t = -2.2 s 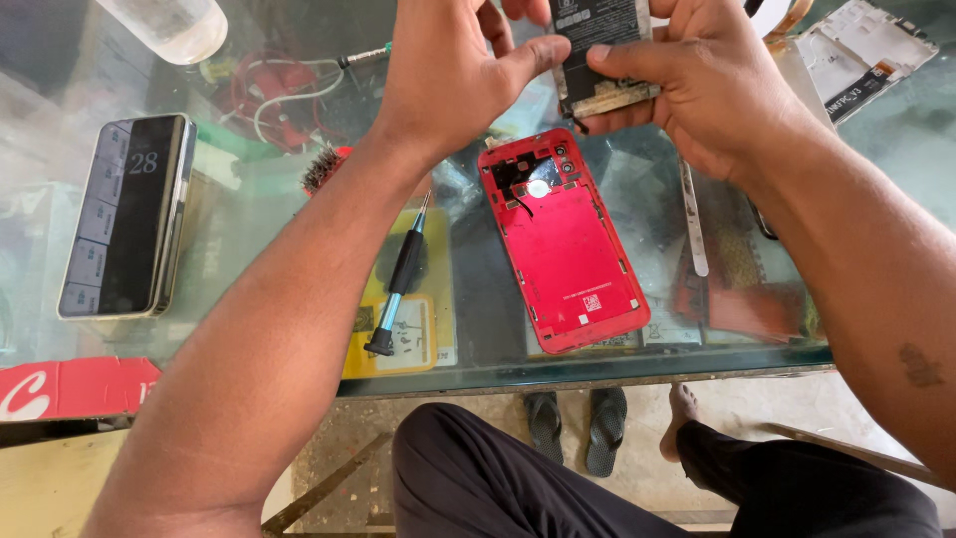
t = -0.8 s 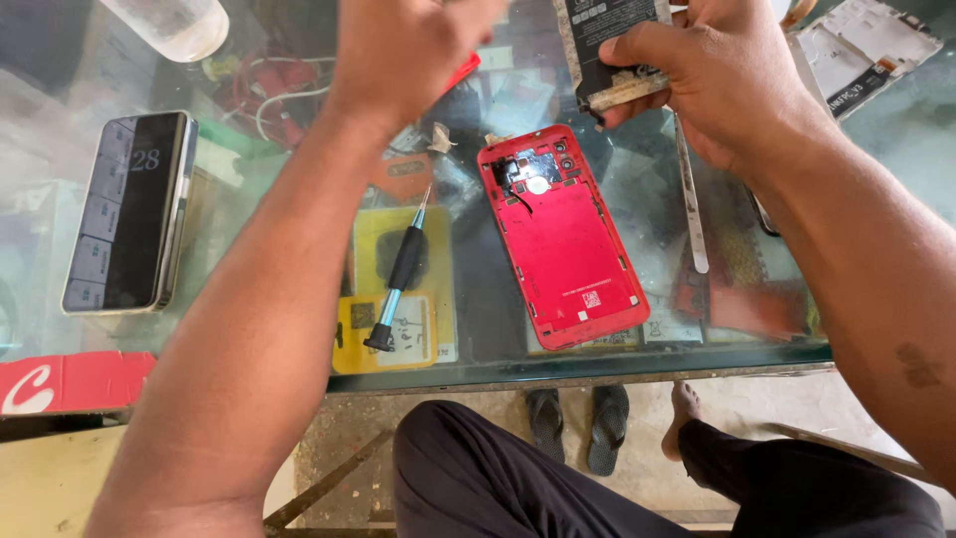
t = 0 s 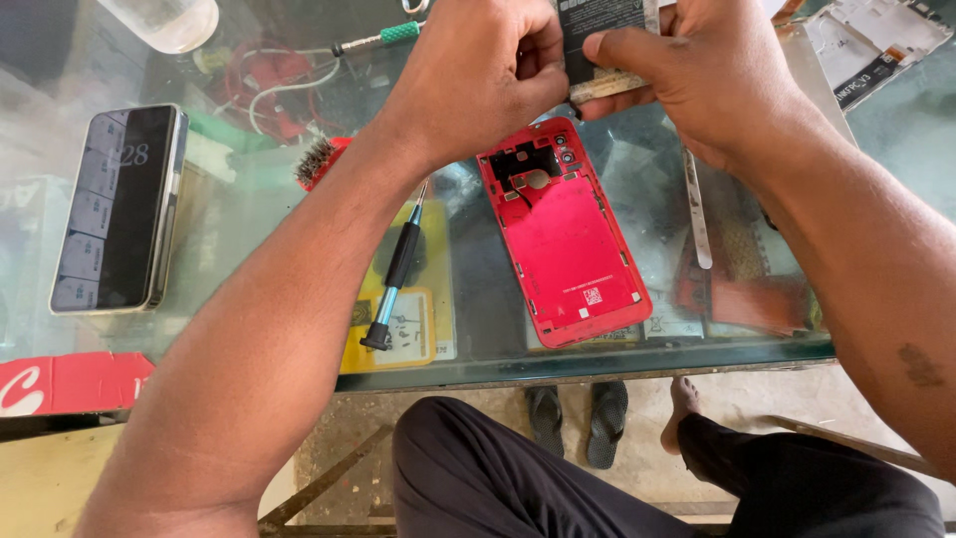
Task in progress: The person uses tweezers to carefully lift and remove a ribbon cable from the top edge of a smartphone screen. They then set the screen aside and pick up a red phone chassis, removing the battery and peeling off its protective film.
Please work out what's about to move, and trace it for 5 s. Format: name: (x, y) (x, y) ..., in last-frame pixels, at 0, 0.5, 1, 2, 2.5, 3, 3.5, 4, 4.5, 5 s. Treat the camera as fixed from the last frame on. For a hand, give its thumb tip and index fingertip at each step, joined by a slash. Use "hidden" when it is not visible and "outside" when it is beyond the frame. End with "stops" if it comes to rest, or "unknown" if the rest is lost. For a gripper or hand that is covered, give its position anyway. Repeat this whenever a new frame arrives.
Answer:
black phone battery with worn adhesive edges: (609, 33) (607, 31) (621, 42) (615, 66) (616, 56) (614, 51) (616, 48) (612, 49) stops
left hand: (551, 74)/(542, 73) (556, 42)/(535, 46) (544, 42)/(531, 35) unknown
right hand: (595, 39)/(586, 21) (591, 24)/(583, 13) (613, 23)/(618, 14) (614, 51)/(614, 31) (610, 35)/(611, 32) (608, 38)/(610, 23) (610, 37)/(612, 31) (610, 39)/(608, 30) (609, 43)/(605, 33) (604, 47)/(597, 33)

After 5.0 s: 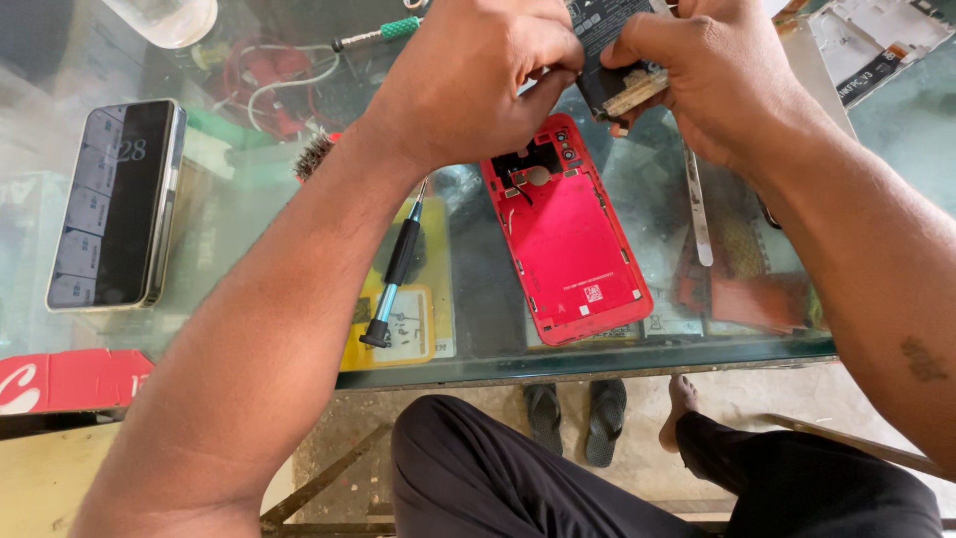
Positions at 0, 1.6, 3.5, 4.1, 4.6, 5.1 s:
left hand: (547, 80)/(556, 79) (550, 39)/(559, 28) (534, 22)/(521, 48) (531, 57)/(551, 48) (546, 6)/(512, 45) (531, 18)/(546, 19)
right hand: (607, 41)/(600, 27) (598, 35)/(600, 34) (606, 39)/(610, 39) (607, 17)/(603, 23) (602, 20)/(603, 25) (606, 31)/(596, 23)

